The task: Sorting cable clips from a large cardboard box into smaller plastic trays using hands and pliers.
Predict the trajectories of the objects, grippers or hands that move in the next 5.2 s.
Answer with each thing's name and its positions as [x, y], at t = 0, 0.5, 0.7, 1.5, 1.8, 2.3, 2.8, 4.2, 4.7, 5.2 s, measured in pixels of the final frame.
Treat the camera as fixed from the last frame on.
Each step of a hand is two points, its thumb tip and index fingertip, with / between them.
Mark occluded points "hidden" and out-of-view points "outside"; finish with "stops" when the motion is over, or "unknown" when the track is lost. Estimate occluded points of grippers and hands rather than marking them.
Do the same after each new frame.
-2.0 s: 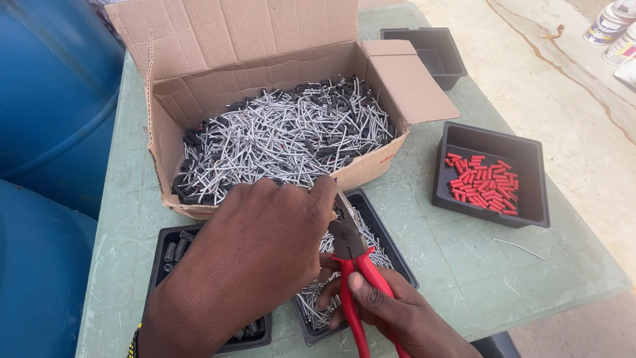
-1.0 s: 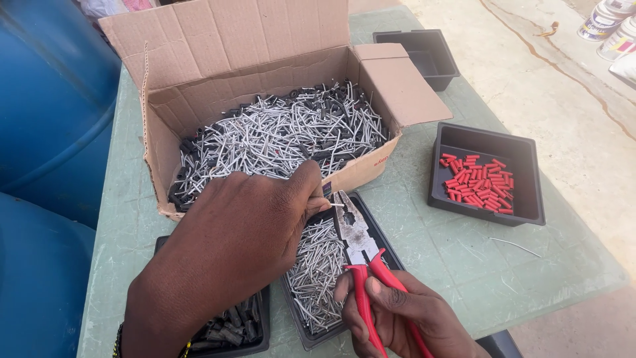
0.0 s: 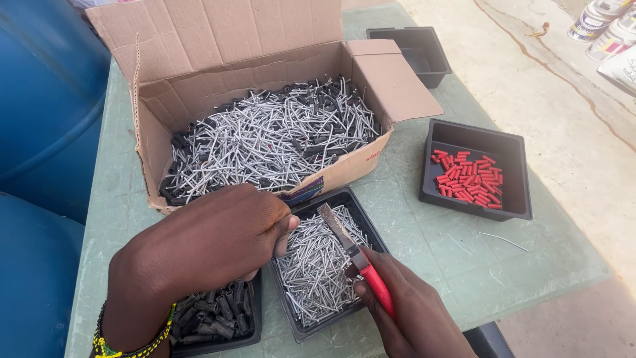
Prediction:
red-handled pliers: [360, 261] [367, 279] [364, 280] [364, 277] [364, 283] [367, 268] [364, 257] [350, 253] [569, 229] outside
curved gray wire piece: [504, 240] [504, 240] [504, 240] [504, 240] [504, 240] [504, 240] [504, 240] [504, 240] [504, 240] [519, 251]
left hand: [287, 221]/[251, 248] [273, 223]/[270, 243] [267, 230]/[265, 250] [292, 231]/[264, 256] [291, 223]/[266, 247] [295, 232]/[273, 253] [292, 219]/[271, 236] [278, 220]/[265, 236] [284, 212]/[293, 237] [477, 235]/[497, 248]
right hand: [358, 288]/[352, 257] [364, 310]/[352, 304] [364, 310]/[362, 315] [366, 302]/[356, 314] [367, 311]/[351, 317] [373, 297]/[348, 304] [363, 285]/[344, 291] [351, 283]/[328, 275] [579, 261]/[530, 219] outside

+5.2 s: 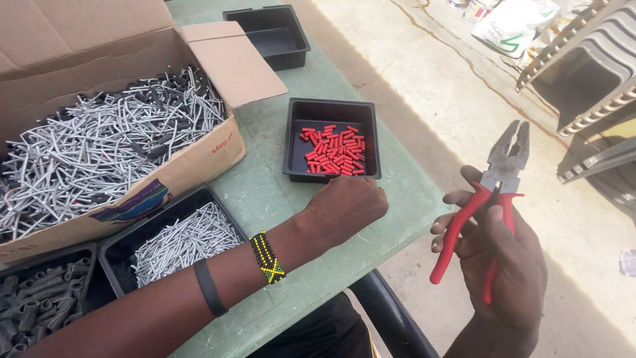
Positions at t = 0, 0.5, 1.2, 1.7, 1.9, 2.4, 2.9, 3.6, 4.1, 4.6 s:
red-handled pliers: [498, 189] [457, 194] [171, 276] [158, 261] [162, 256] [146, 254] [165, 261] [169, 263] [176, 269] [148, 271]
curved gray wire piece: [356, 209] [379, 215] [92, 221] [80, 228] [75, 231] [60, 240] [96, 244] [100, 250] [102, 255] [83, 255]
left hand: [342, 201]/[359, 209] [339, 214]/[349, 207] [112, 237]/[106, 238] [89, 256]/[98, 253] [69, 259]/[93, 251] [88, 258]/[92, 256] [86, 255]/[104, 249] [76, 255]/[91, 257] [84, 258]/[94, 264] [84, 263]/[94, 262]
right hand: [493, 206]/[466, 175] [452, 215]/[424, 182] [170, 310]/[163, 288] [149, 294]/[154, 265] [156, 288]/[159, 263] [134, 283]/[155, 254] [153, 290]/[152, 291] [167, 281]/[160, 304] [158, 295]/[186, 319] [132, 303]/[138, 293]

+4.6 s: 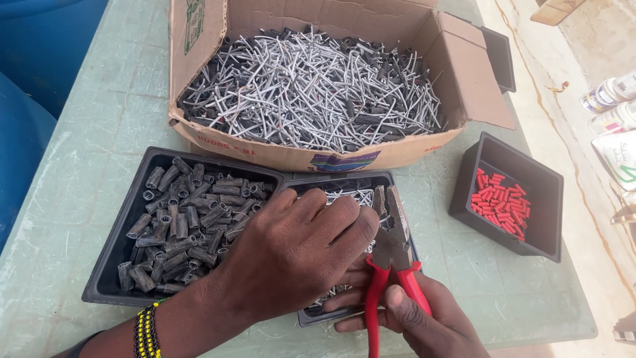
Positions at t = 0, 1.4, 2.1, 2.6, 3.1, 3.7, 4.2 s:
red-handled pliers: [393, 259] [403, 272] [397, 267] [400, 269] [401, 270] stops
curved gray wire piece: [384, 218] [395, 235] [389, 231] [391, 235] [387, 227] [388, 229] [390, 233]
left hand: [363, 221]/[359, 222] [386, 262]/[373, 237] [385, 249]/[374, 231] [345, 228]/[377, 233] [335, 224]/[372, 225] [357, 248]/[375, 229] [348, 231]/[374, 231]
right hand: [392, 292]/[346, 266] [421, 311]/[345, 264] [391, 301]/[349, 308] [389, 301]/[361, 323] [396, 305]/[354, 287] [401, 308]/[361, 299] [408, 314]/[355, 277]

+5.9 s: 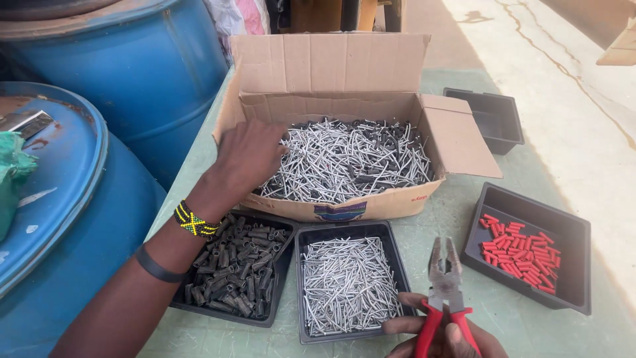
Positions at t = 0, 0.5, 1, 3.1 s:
red-handled pliers: [446, 303] [429, 301] [411, 298] [398, 256]
short gray wire piece: hidden hidden [402, 211] [377, 227]
left hand: [287, 150]/[279, 142] [308, 144]/[312, 145] [388, 212]/[384, 205] outside

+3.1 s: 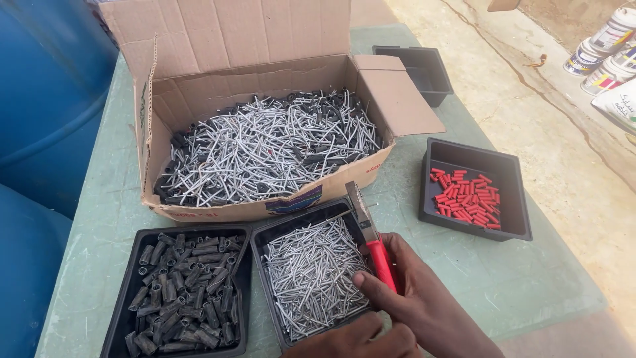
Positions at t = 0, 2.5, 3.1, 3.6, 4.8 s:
red-handled pliers: [372, 239] [346, 261] [346, 269] [345, 282] [413, 255]
short gray wire piece: [344, 213] [337, 222] [340, 226] hidden hidden
left hand: [405, 350]/outside [331, 276]/[317, 253] [328, 264]/[314, 250] [302, 242]/[302, 252] [174, 193]/[211, 139]
right hand: [355, 276]/[359, 255] [328, 292]/[327, 311] [349, 302]/[311, 288] [356, 308]/[315, 301] [427, 302]/[374, 268]

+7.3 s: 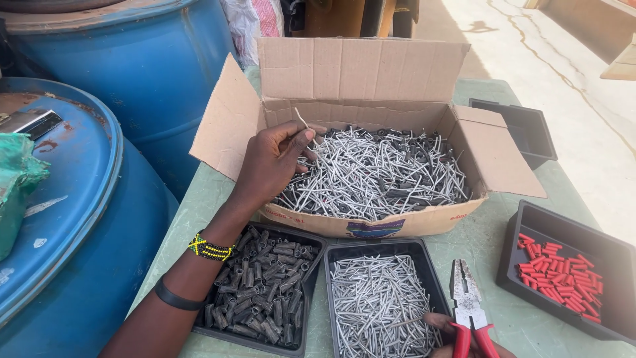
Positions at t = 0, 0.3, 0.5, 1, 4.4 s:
red-handled pliers: hidden [465, 326] [458, 333] [444, 335] hidden
bent gray wire piece: [302, 120] [333, 121] [365, 168] [457, 298] hidden
left hand: [313, 130]/[322, 132] [325, 136]/[337, 124] [383, 219]/[414, 194] [427, 301]/[433, 295] unknown

